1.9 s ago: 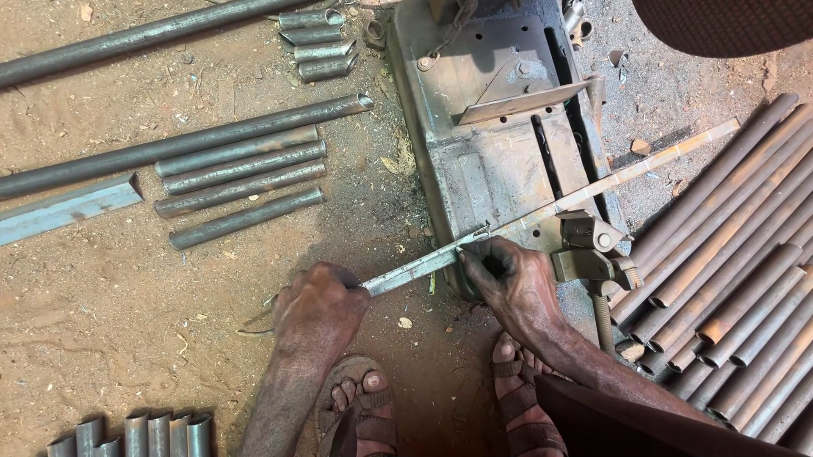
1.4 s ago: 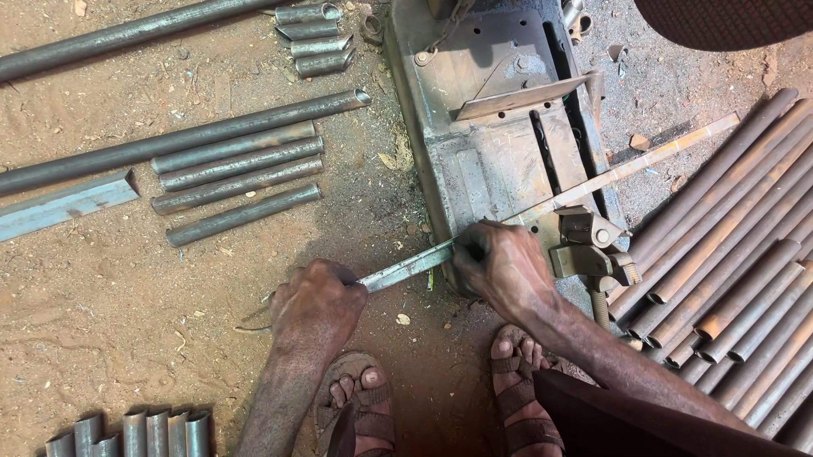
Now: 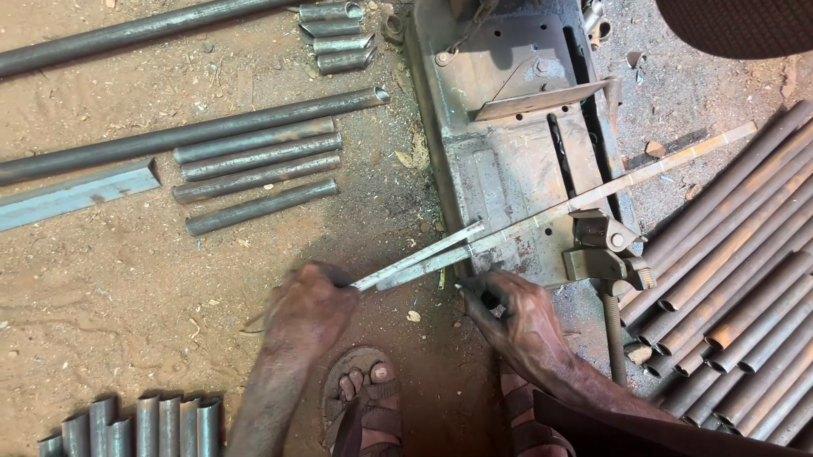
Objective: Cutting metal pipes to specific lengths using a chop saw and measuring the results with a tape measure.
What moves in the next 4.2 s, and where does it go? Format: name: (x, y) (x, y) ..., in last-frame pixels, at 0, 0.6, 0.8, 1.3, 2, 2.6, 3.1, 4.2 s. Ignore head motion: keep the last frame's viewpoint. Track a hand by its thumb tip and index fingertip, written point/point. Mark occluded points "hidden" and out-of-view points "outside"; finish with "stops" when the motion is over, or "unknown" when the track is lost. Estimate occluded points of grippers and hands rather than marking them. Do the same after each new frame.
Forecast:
round tape measure: (330, 283) (316, 281) (339, 276) (349, 266) (350, 268) stops
small piece of chalk: (457, 287) (462, 247) hidden hidden hidden hidden (441, 275) (403, 275)
left hand: (349, 291)/(350, 294) (339, 289)/(331, 287) (364, 276)/(358, 279) (375, 274)/(367, 276) (377, 279)/(367, 280) (378, 287)/(350, 277) (377, 284)/(354, 283) (380, 287)/(356, 285)
right hand: (473, 293)/(471, 286) (472, 254)/(466, 251) (455, 236)/(445, 228) (441, 251)/(436, 240) (443, 254)/(439, 240) (440, 258)/(438, 239) (448, 282)/(440, 266) (415, 284)/(421, 285)

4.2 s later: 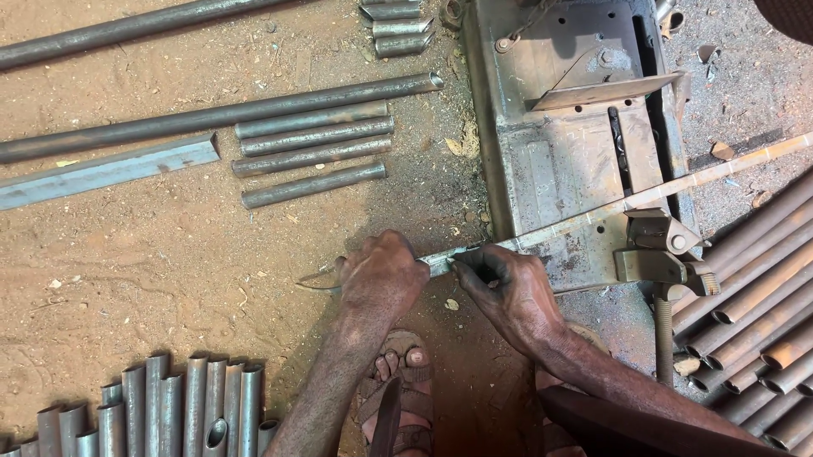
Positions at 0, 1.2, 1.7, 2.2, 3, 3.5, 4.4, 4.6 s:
round tape measure: (399, 254) (402, 255) (401, 252) (402, 252) (367, 300) (346, 328) stops
flat metal strip: (622, 204) (622, 204) (622, 204) (622, 204) (623, 205) (622, 205) (637, 197) (643, 193)
left hand: (426, 270)/(401, 267) (430, 273)/(401, 269) (430, 273)/(399, 262) (431, 272)/(399, 260) (400, 292)/(351, 256) (432, 272)/(437, 263) (432, 273)/(433, 269) (429, 276)/(434, 272)
right hand: (462, 270)/(466, 272) (463, 272)/(465, 267) (458, 276)/(461, 264) (474, 318)/(466, 316) (463, 273)/(464, 264) (462, 273)/(460, 259) (494, 345)/(487, 319) (512, 358)/(502, 322)

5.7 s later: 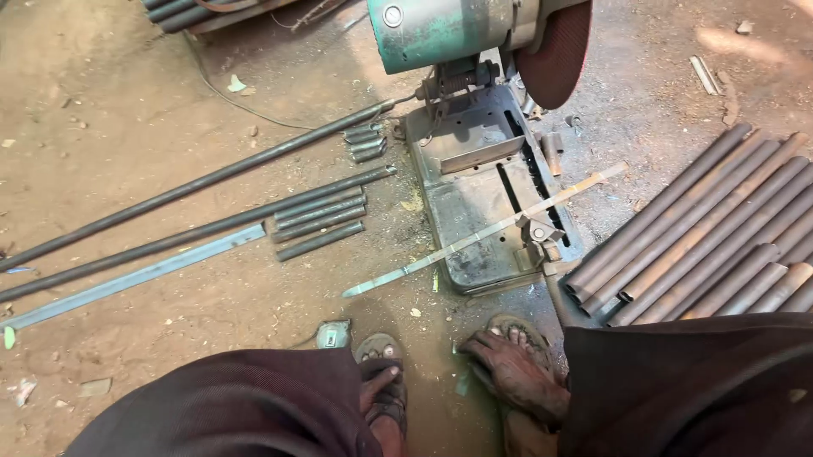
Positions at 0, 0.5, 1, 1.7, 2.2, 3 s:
flat metal strip: (488, 231) (488, 231) (472, 223) (485, 206) (412, 199) (411, 199)
chop saw with green motor: (483, 102) (483, 102) (483, 102) (483, 102) (483, 102) (473, 126)
right hand: (473, 369)/(463, 349) (466, 312)/(439, 297) (424, 239)/(414, 228) (534, 146)/(534, 137) outside (517, 165)/(559, 134)

